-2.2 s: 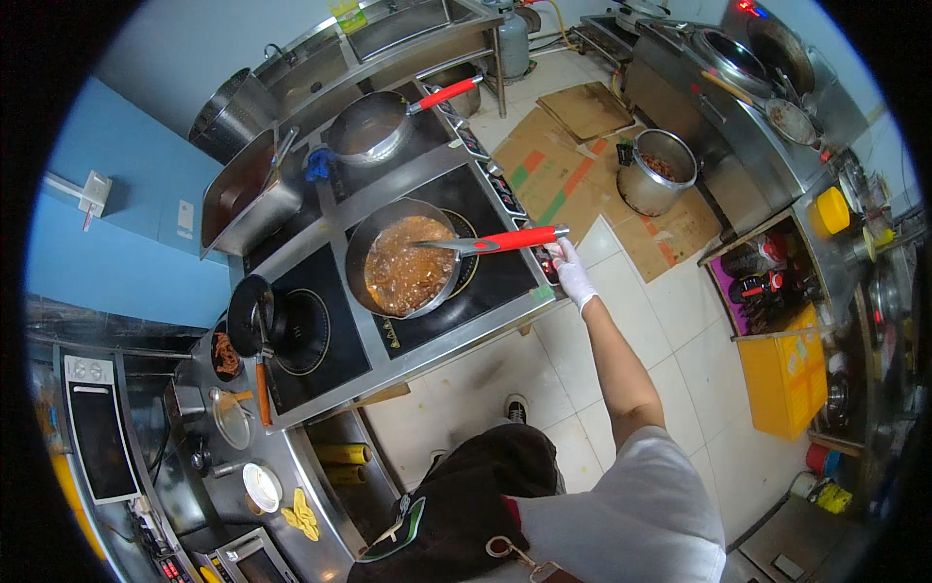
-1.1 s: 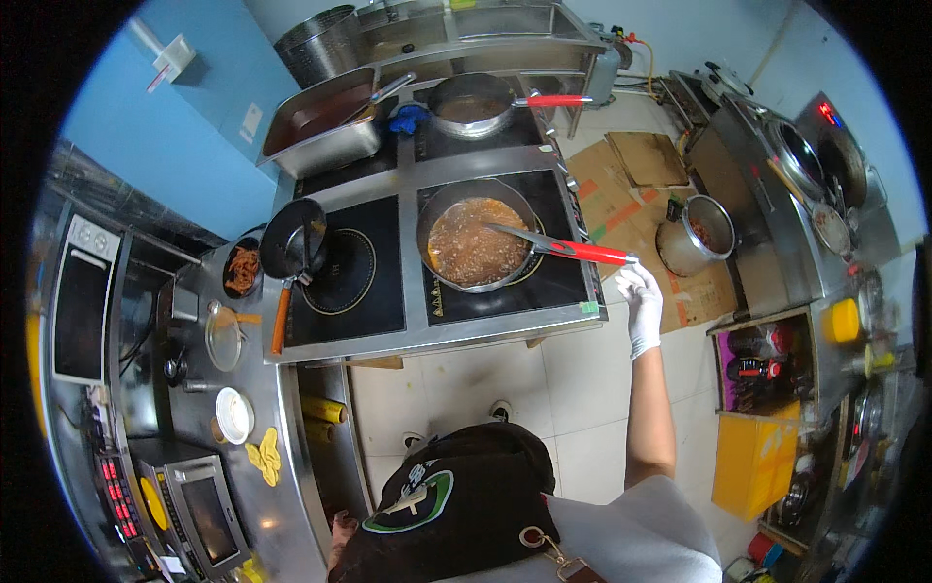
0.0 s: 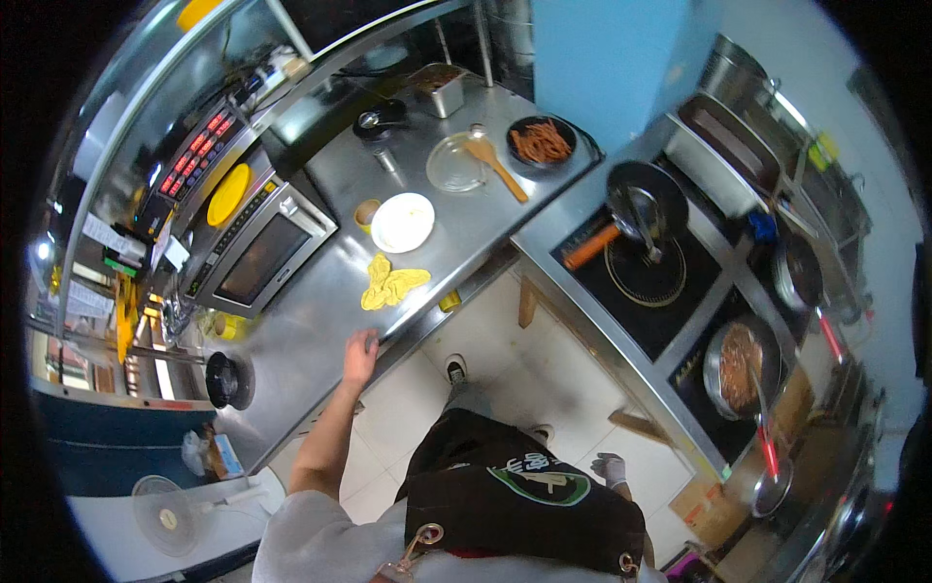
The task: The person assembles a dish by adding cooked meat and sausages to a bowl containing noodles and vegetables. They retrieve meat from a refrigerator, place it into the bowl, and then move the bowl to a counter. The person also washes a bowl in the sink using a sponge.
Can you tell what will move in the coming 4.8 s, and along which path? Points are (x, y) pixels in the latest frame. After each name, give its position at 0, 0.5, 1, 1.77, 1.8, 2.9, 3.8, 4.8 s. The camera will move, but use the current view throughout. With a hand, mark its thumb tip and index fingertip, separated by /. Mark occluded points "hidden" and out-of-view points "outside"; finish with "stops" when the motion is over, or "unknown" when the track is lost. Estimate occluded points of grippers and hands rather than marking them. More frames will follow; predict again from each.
white bowl: (402, 223) (412, 235) (477, 285) (627, 264) stops
yellow cloth: (390, 283) (394, 285) (415, 194) (330, 292) (314, 303) (303, 313) (240, 392) (240, 392)
black bowl: (223, 380) (223, 380) (223, 380) (223, 380) (223, 380) (223, 380) (219, 383) (668, 498)
left hand: (375, 343)/(374, 332) (397, 283)/(398, 268) (417, 198)/(417, 187) (343, 302)/(340, 292) (324, 309)/(317, 297) (332, 315)/(326, 301) (248, 402)/(235, 396) (657, 416)/(670, 435)
right hand: (602, 454)/(596, 453) (423, 243)/(431, 246) (510, 333)/(514, 333) (642, 394)/(627, 398) (635, 400)/(620, 406) (548, 410)/(548, 413) (454, 383)/(460, 388) (644, 566)/(643, 542)

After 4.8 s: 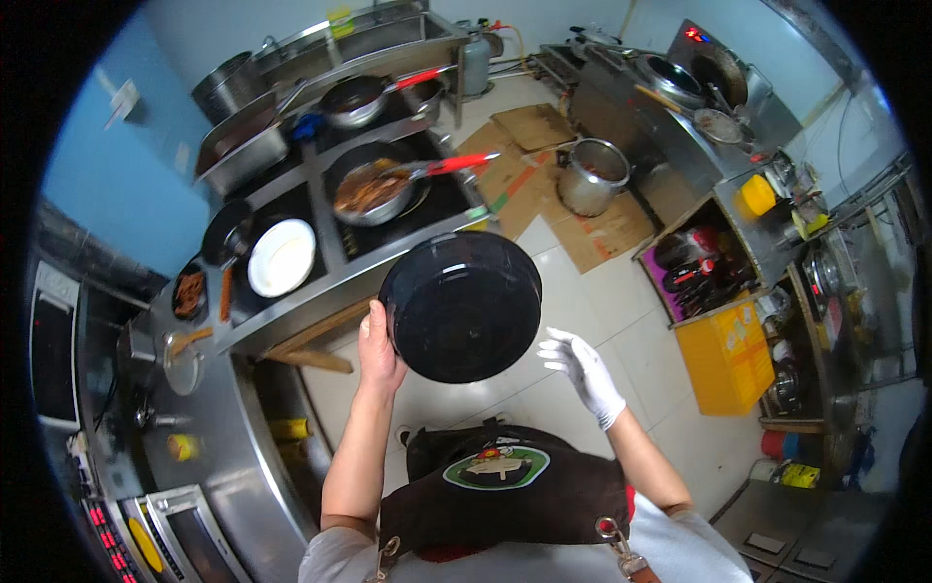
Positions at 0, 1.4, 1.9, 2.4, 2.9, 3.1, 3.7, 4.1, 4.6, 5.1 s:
black bowl: (460, 306) (599, 272) (588, 204) (574, 146) (580, 124) (551, 100) (427, 14) (407, 25) (398, 50) (385, 41)
blue and gray dishcloth: (306, 125) (306, 125) (306, 125) (306, 125) (304, 164) (302, 126) (374, 36) (391, 42) (347, 48) (350, 39)
left hand: (373, 298)/(407, 289) (495, 439)/(497, 435) (377, 165)/(364, 158) (325, 126)/(317, 140) (305, 164)/(294, 178) (303, 124)/(288, 132) (374, 32)/(369, 31) (390, 45)/(392, 40) (340, 46)/(338, 48) (346, 35)/(341, 38)
right hand: (575, 340)/(551, 335) (592, 261)/(591, 259) (638, 247)/(638, 253) (571, 140)/(571, 145) (582, 121)/(582, 123) (560, 92)/(560, 98) (438, 14)/(434, 19) (416, 27)/(412, 31) (394, 61)/(397, 63) (330, 35)/(336, 39)

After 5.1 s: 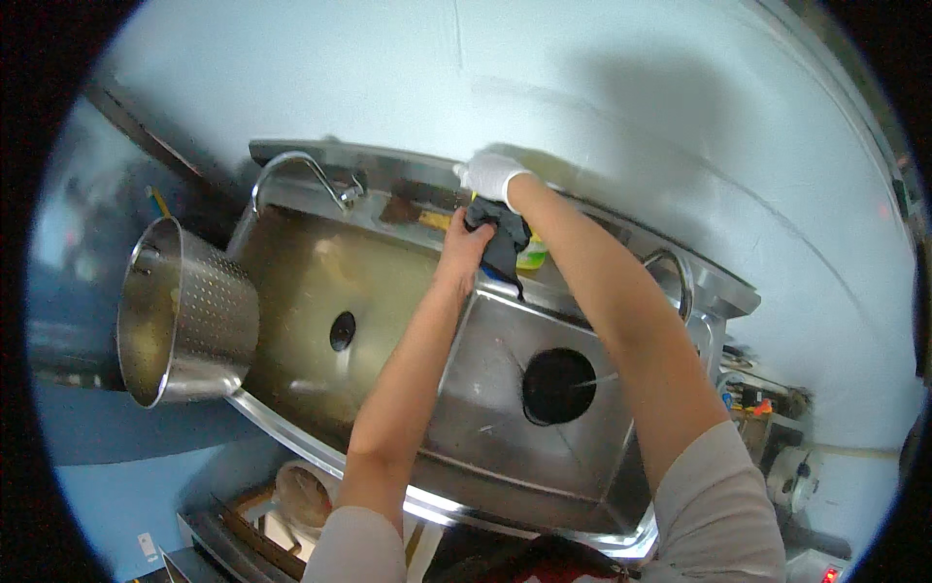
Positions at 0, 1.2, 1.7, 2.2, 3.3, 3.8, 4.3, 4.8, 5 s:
black bowl: (558, 386) (607, 391) (620, 358) (591, 392) (573, 378) (564, 369) (585, 405) (586, 385) (574, 398)
blue and gray dishcloth: (499, 238) (590, 378) (600, 343) (551, 389) (515, 377) (538, 386) (553, 368) (538, 364) (566, 345)
left hand: (491, 224)/(481, 210) (595, 409)/(600, 387) (613, 372)/(627, 353) (555, 360)/(565, 356) (509, 371)/(508, 354) (581, 379)/(585, 363) (544, 396)/(553, 394) (531, 363)/(541, 353) (560, 361)/(571, 335)
right hand: (455, 172)/(475, 181) (609, 387)/(602, 378) (633, 348)/(624, 341) (613, 387)/(600, 378) (563, 417)/(562, 403) (587, 388)/(594, 380) (607, 383)/(601, 379) (616, 376)/(612, 368) (597, 376)/(592, 368)

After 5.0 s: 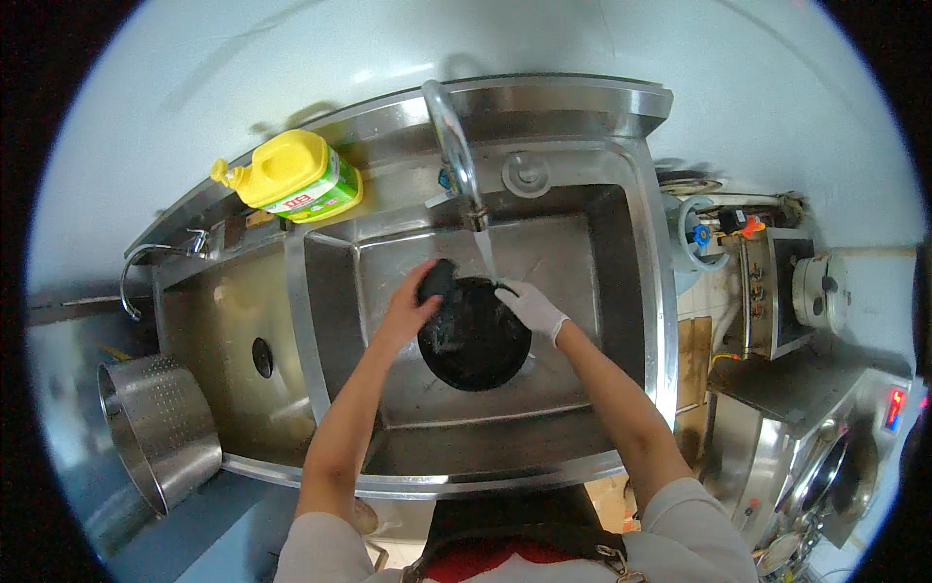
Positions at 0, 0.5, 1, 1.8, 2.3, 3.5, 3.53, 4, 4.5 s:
black bowl: (475, 334) (489, 290) (451, 294) (474, 361) (447, 293) (442, 304) (452, 303) (559, 341) (526, 326)
blue and gray dishcloth: (435, 281) (439, 291) (416, 312) (454, 322) (447, 306) (432, 382) (432, 382) (491, 300) (511, 269)
left hand: (440, 301)/(436, 267) (453, 290)/(452, 286) (430, 322)/(415, 305) (460, 317)/(467, 311) (480, 344)/(470, 310) (445, 350)/(432, 334) (442, 361)/(431, 343) (487, 309)/(486, 290) (506, 257)/(513, 268)
right hand: (497, 294)/(494, 285) (550, 260)/(543, 254) (514, 296)/(513, 294) (525, 331)/(508, 325) (503, 261)/(493, 260) (506, 294)/(491, 265) (512, 295)/(496, 266) (603, 338)/(605, 319) (563, 334)/(556, 330)

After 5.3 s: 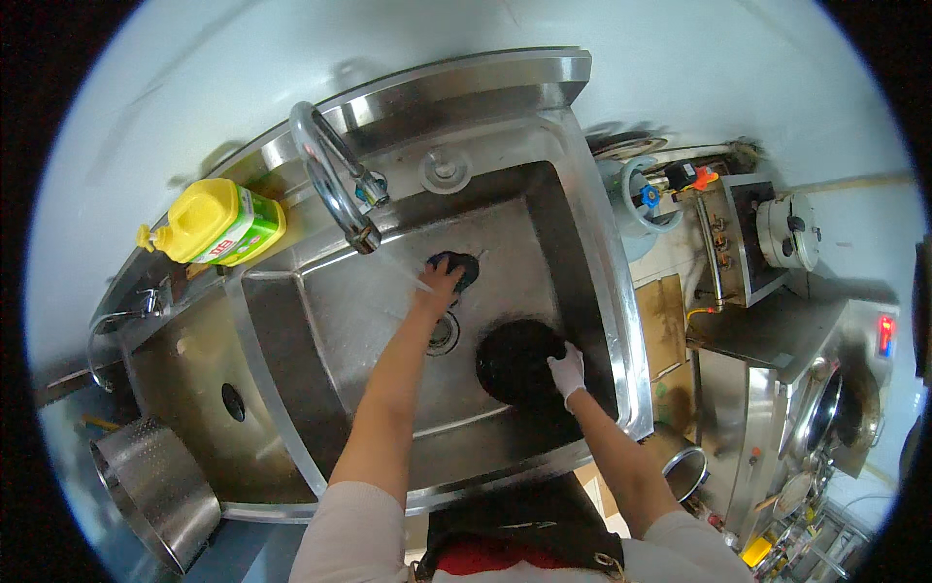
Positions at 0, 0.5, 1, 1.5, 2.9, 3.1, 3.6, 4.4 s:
black bowl: (521, 363) (526, 385) stops
blue and gray dishcloth: (454, 270) (447, 273) (435, 290) (426, 288) (416, 253) (413, 260) (418, 268) (398, 395)
left hand: (448, 285)/(454, 268) (422, 269)/(436, 269) (425, 260)/(425, 255) (404, 247)/(426, 239) (366, 219)/(371, 218) (368, 212)/(372, 211) (378, 240)/(393, 221) (388, 365)/(394, 361)
right hand: (552, 358)/(566, 341) (445, 271)/(448, 257) (440, 271)/(438, 274) (422, 263)/(422, 260) (413, 277)/(427, 235) (411, 286)/(423, 241) (424, 287)/(412, 260) (404, 415)/(405, 400)

